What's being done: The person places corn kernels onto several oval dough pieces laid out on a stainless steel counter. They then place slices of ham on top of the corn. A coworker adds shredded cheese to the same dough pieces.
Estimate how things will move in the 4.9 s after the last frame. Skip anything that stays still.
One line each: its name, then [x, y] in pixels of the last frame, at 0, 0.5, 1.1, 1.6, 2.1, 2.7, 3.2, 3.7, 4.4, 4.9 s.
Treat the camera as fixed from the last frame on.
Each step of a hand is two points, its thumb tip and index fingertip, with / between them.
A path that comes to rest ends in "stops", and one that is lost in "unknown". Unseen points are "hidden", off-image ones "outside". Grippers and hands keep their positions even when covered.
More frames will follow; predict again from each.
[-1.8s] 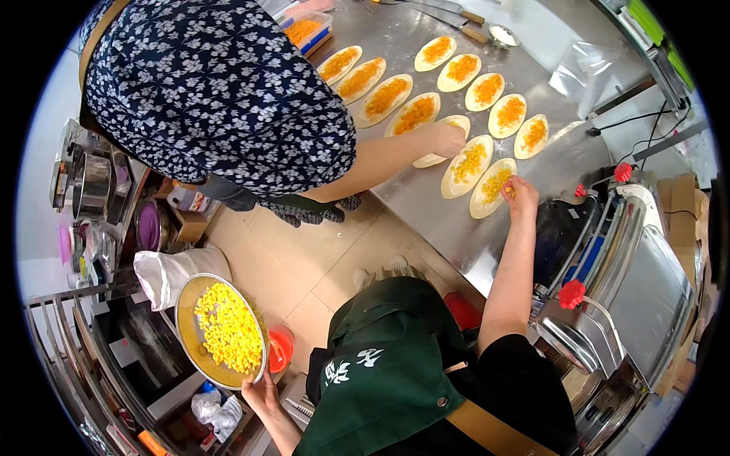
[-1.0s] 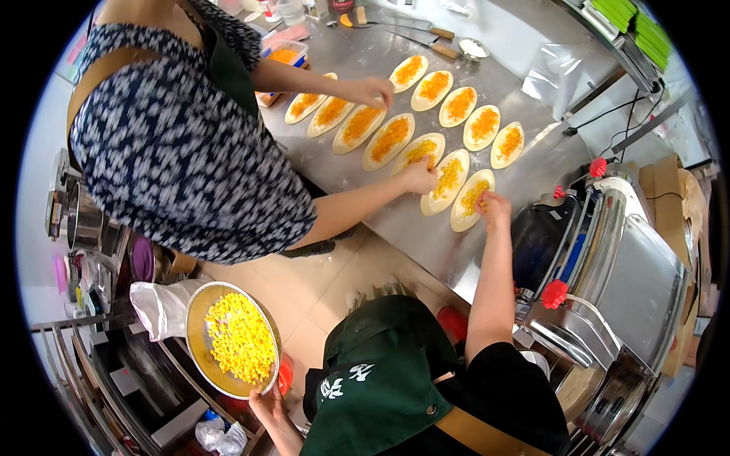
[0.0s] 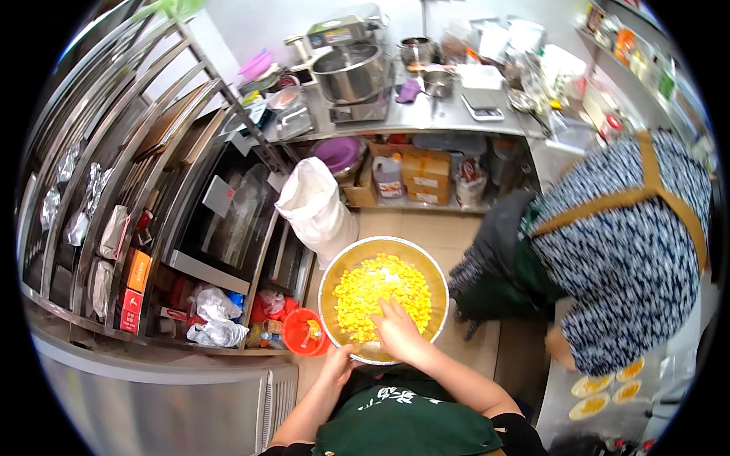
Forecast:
metal bowl of corn kernels: [383, 300] [326, 195] [285, 107] [284, 114] [285, 113] [285, 113] [285, 113] [285, 113] hidden hidden
clear plastic tub of orange shredded topping: [587, 184] [587, 184] [587, 184] [587, 184] [587, 184] [587, 184] [587, 184] [587, 184] [581, 199] [579, 196]
left hand: [356, 348]/[353, 329] [322, 256]/[323, 247] [287, 136]/[288, 137] [285, 131]/[290, 144] [321, 213]/[316, 220] [382, 218]/[385, 218] [422, 194]/[423, 194] [467, 131]/[472, 137] [538, 164]/[537, 165] [554, 186]/[555, 186]
right hand: [372, 329]/[370, 316] [341, 226]/[340, 222] [393, 207]/[396, 207] [381, 279]/[387, 282] [370, 402]/[370, 404] [344, 417]/[346, 426] [421, 322]/[419, 325] [468, 203]/[475, 203] [578, 209]/[575, 224] [572, 214]/[567, 222]

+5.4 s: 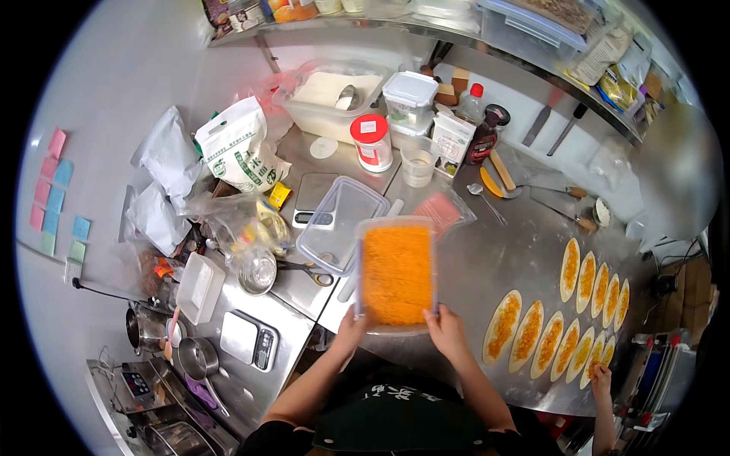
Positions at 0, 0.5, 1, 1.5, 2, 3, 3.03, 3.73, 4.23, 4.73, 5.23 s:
clear plastic tub of orange shredded topping: [396, 274] [335, 264] [353, 262] [396, 253] [461, 227] [467, 226] stops
clear plastic bag of ham: [441, 212] [433, 221] [435, 225] [481, 271] [492, 306] [474, 329] [474, 331] [446, 339] [442, 350] stops
left hand: [364, 314]/[364, 305] [307, 298]/[307, 288] [318, 298]/[321, 288] [358, 286]/[362, 278] [420, 239]/[417, 238] [434, 341]/[442, 324] [433, 341]/[441, 323] [416, 340]/[422, 324] [417, 346]/[423, 334] [424, 354]/[428, 339] [427, 353]/[430, 339]
right hand: [427, 311]/[433, 313] [441, 232]/[440, 242] [452, 226]/[448, 231] [493, 279]/[493, 283] [498, 320]/[500, 326] [501, 340]/[508, 332] [498, 341]/[506, 333] [476, 344]/[474, 338] [458, 348]/[456, 343] stops

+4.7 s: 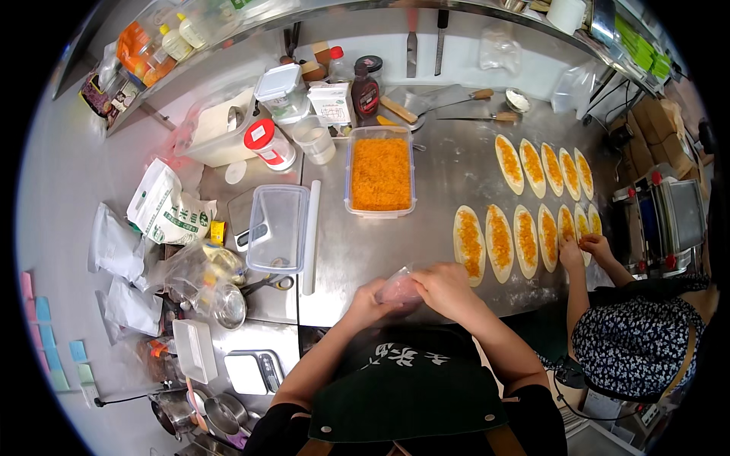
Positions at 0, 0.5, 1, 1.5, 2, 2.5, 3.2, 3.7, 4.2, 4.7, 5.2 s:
clear plastic bag of ham: [399, 291] [401, 288] [403, 287] [404, 287] [402, 292] [407, 287] [406, 298] [423, 291] [429, 292] [425, 295] [420, 294]
left hand: [400, 304]/[396, 289] [402, 302]/[399, 288] [405, 304]/[402, 289] [406, 304]/[403, 288] [407, 304]/[404, 290] [406, 304]/[404, 287] [402, 310]/[399, 293] [405, 305]/[406, 296] [411, 300]/[411, 291] [411, 294]/[411, 285] [399, 296]/[404, 276]
right hand: [418, 284]/[416, 279] [420, 283]/[420, 278] [422, 282]/[425, 278] [423, 284]/[425, 279] [420, 296]/[420, 293] [428, 288]/[430, 284] [422, 300]/[424, 292] [436, 292]/[429, 283] [437, 296]/[437, 289] [435, 296]/[439, 290] [435, 302]/[432, 292]

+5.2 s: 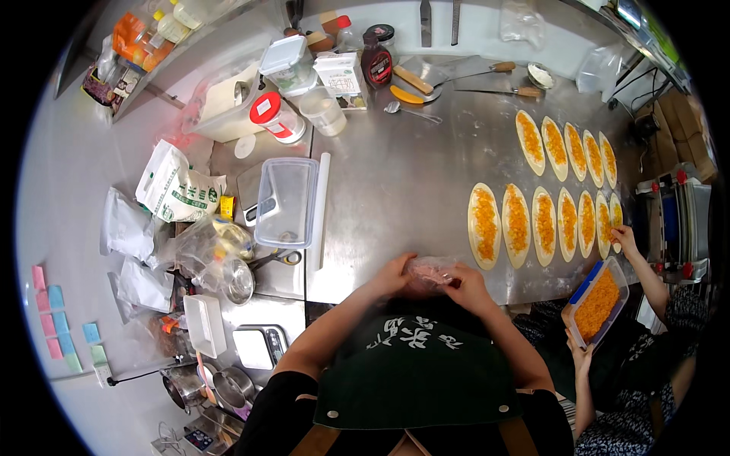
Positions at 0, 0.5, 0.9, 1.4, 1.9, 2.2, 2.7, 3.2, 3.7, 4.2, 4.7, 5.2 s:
clear plastic bag of ham: [430, 275] [428, 275] [433, 275] [390, 236] [364, 185] stops
stack of ham slices: hidden hidden hidden [497, 249] [463, 262] [451, 273] [465, 264] [479, 252] [466, 243] [421, 247] [418, 254] [418, 260]
ham slice: hidden hidden hidden hidden hidden hidden hidden hidden hidden [531, 217] [536, 149] [524, 135]
left hand: [409, 275]/[415, 254] [409, 277]/[414, 255] [412, 284]/[418, 261] [377, 241]/[376, 230] [397, 206]/[388, 195] [441, 268]/[449, 262] [449, 257]/[461, 251] [461, 241]/[473, 238] [459, 249]/[460, 240] [418, 247]/[418, 243] [415, 255]/[414, 253] [415, 258]/[414, 259]
right hand: [444, 284]/[441, 273] [440, 294]/[438, 285] [451, 282]/[450, 272] [507, 249]/[504, 247] [478, 263]/[476, 264] [458, 274]/[457, 266] [486, 261]/[484, 253] [500, 252]/[497, 233] [501, 257]/[504, 249] [542, 217]/[538, 216] [545, 144]/[542, 142] [532, 128]/[529, 126]

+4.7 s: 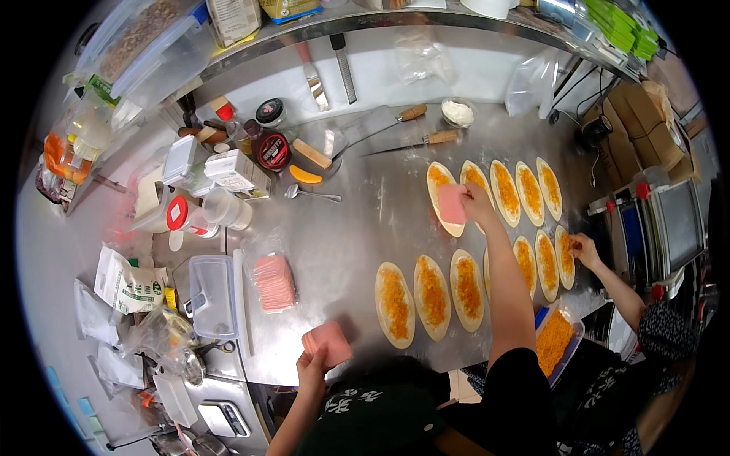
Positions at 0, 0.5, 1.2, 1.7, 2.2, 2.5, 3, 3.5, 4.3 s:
stack of ham slices: [326, 344] [330, 347] [330, 343] [351, 293] [359, 298] [358, 300] [363, 298] stops
ham slice: [452, 204] [441, 187] stops
left hand: [322, 347]/[325, 342] [324, 348]/[327, 346] [327, 345]/[329, 342] [347, 301]/[351, 292] [351, 306]/[361, 298] [351, 309]/[361, 300] [358, 308]/[364, 300] [365, 314]/[369, 303] [367, 312]/[369, 302]
right hand: [462, 196]/[459, 193] [450, 176]/[446, 174] [449, 186]/[447, 178] [371, 297]/[374, 278] [362, 323]/[377, 291] [361, 325]/[377, 293] [366, 321]/[381, 289] [371, 319]/[384, 287] [383, 309]/[381, 296]

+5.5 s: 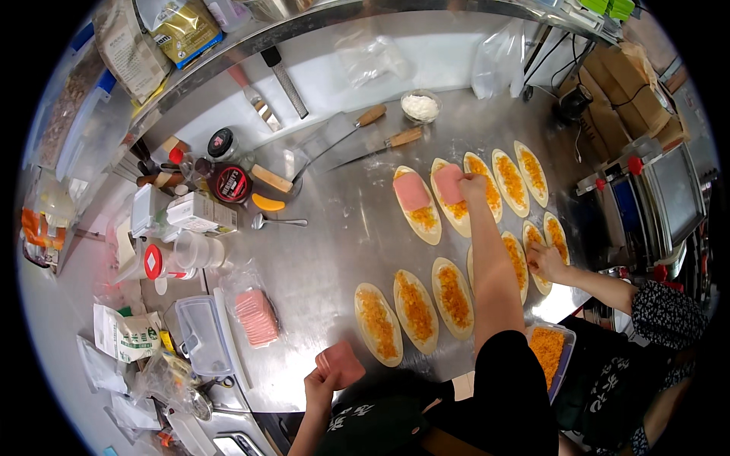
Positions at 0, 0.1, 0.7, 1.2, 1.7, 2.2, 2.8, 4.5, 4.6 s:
stack of ham slices: [340, 365] [340, 365] [342, 326] [344, 336] [349, 341] [355, 344] [336, 356] [343, 342] [343, 343]
ham slice: hidden hidden hidden hidden hidden [375, 341] [479, 193] [473, 198] [473, 198]
left hand: [337, 372]/[338, 367] [338, 372]/[338, 366] [340, 336]/[341, 327] [339, 342]/[350, 338] [348, 350]/[353, 341] [359, 349]/[357, 339] [335, 361]/[335, 354] [340, 350]/[350, 340] [341, 351]/[350, 341]
right hand: [459, 180]/[458, 176] [459, 181]/[460, 177] [372, 304]/[377, 284] [352, 357]/[359, 327] [353, 366]/[365, 327] [381, 334]/[376, 322] [485, 192]/[483, 188] [352, 360]/[354, 334] [352, 362]/[354, 336]

